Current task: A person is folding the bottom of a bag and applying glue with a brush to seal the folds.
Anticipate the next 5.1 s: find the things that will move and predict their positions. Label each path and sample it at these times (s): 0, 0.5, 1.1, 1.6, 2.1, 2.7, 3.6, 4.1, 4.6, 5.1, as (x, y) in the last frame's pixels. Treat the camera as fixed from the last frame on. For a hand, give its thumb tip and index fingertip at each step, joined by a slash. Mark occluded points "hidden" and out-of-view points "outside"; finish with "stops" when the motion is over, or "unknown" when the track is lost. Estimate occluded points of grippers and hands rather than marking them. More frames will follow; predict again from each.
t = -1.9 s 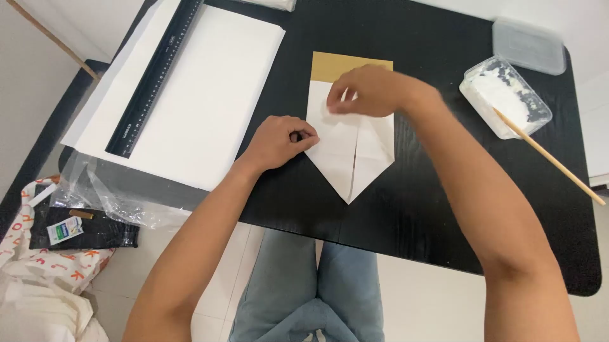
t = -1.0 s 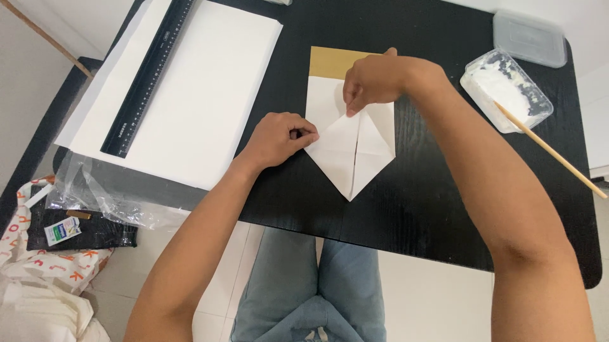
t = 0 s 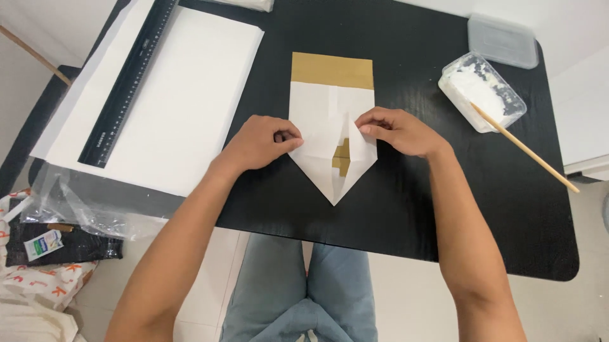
left hand: (297, 141)/(300, 140) (333, 109)/(339, 100) (340, 105)/(349, 111) (342, 106)/(349, 109) (338, 103)/(345, 104) (344, 107)/(349, 110) stops
right hand: (362, 127)/(354, 124) (361, 126)/(354, 123) (351, 132)/(346, 99) (350, 116)/(347, 96) (348, 116)/(345, 97) stops

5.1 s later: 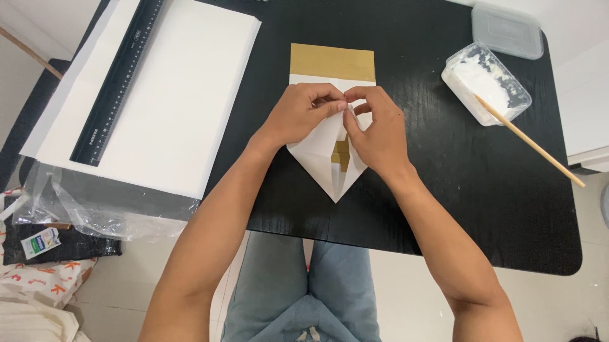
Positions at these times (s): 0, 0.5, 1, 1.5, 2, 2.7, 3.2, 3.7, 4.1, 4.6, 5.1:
left hand: (346, 101)/(351, 103) (346, 101)/(348, 103) (304, 115)/(308, 112) (293, 135)/(298, 132) (294, 134)/(297, 137) (295, 136)/(298, 137) (296, 136)/(298, 139) (296, 137)/(298, 139) (297, 137)/(298, 140) (295, 139)/(298, 135) (296, 138)/(298, 140)
right hand: (349, 109)/(346, 94) (358, 98)/(353, 89) (385, 127)/(379, 123) (380, 135)/(376, 133) (306, 123)/(311, 125) (327, 116)/(336, 116) (337, 96)/(348, 100) (339, 105)/(342, 104) (335, 106)/(341, 106) (320, 135)/(314, 124) (330, 121)/(336, 116)

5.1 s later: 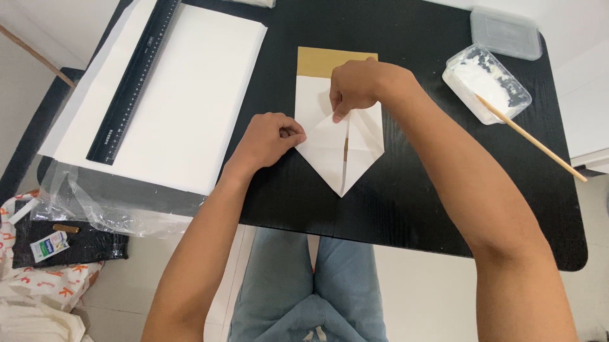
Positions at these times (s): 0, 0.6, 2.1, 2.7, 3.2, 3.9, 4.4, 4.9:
left hand: (302, 136)/(304, 138) (303, 135)/(305, 138) (301, 137)/(306, 129) (396, 113)/(388, 115) (376, 132)/(378, 132) (370, 130)/(372, 127) (362, 113)/(364, 109) (357, 107)/(359, 104)
right hand: (335, 119)/(341, 115) (338, 112)/(343, 107) (382, 143)/(379, 136) (378, 142)/(382, 143) (379, 143)/(382, 140) (378, 144)/(383, 145) stops

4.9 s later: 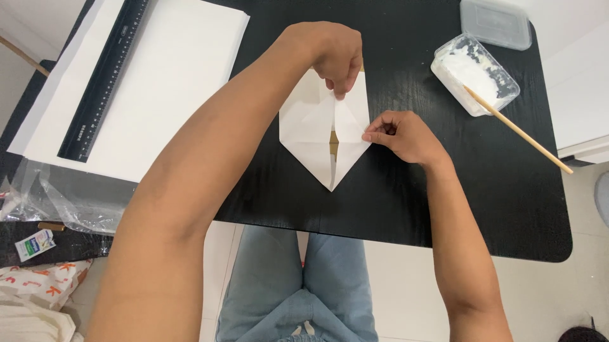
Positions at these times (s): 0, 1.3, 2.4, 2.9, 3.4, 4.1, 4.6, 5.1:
left hand: (339, 99)/(341, 95) (288, 129)/(290, 126) (313, 191)/(320, 186) (295, 153)/(298, 146) (291, 127)/(298, 121) (289, 127)/(295, 120) (289, 127)/(294, 121) (292, 130)/(295, 128)
right hand: (363, 136)/(366, 138) (366, 133)/(365, 131) (363, 138)/(363, 131) (369, 144)/(360, 135) (364, 161)/(360, 143) (340, 194)/(332, 185) (343, 199)/(331, 192) (351, 184)/(341, 169)

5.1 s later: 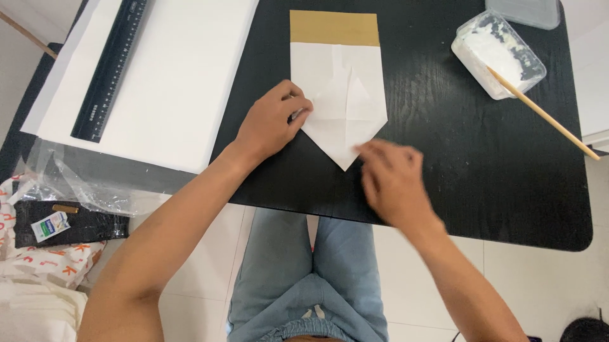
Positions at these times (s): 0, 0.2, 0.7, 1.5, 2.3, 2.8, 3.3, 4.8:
left hand: (306, 111)/(309, 109) (306, 118)/(306, 115) (320, 164)/(322, 161) (310, 126)/(313, 122) (308, 113)/(312, 107) (308, 113)/(312, 109) (310, 115)/(315, 109) (316, 106)/(315, 101)
right hand: (366, 168)/(355, 152) (402, 121)/(389, 100) (393, 132)/(377, 112) (389, 142)/(384, 111) (376, 173)/(362, 159) (364, 177)/(353, 169) (366, 179)/(354, 169) (373, 108)/(368, 94)

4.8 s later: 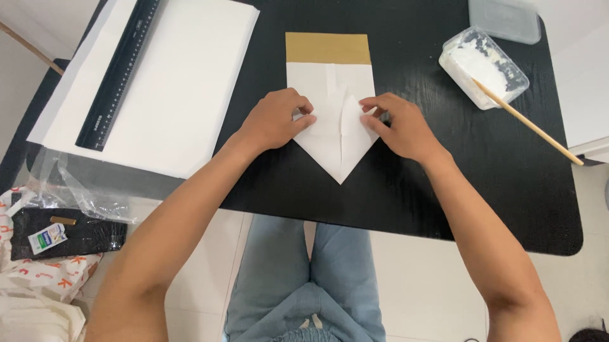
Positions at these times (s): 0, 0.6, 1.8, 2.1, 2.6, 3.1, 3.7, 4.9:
left hand: (310, 116)/(310, 112) (315, 104)/(318, 104) (363, 106)/(361, 104) (358, 101)/(361, 102) (357, 95)/(364, 99) (361, 100)/(372, 91) (323, 108)/(321, 98) (318, 110)/(323, 104)

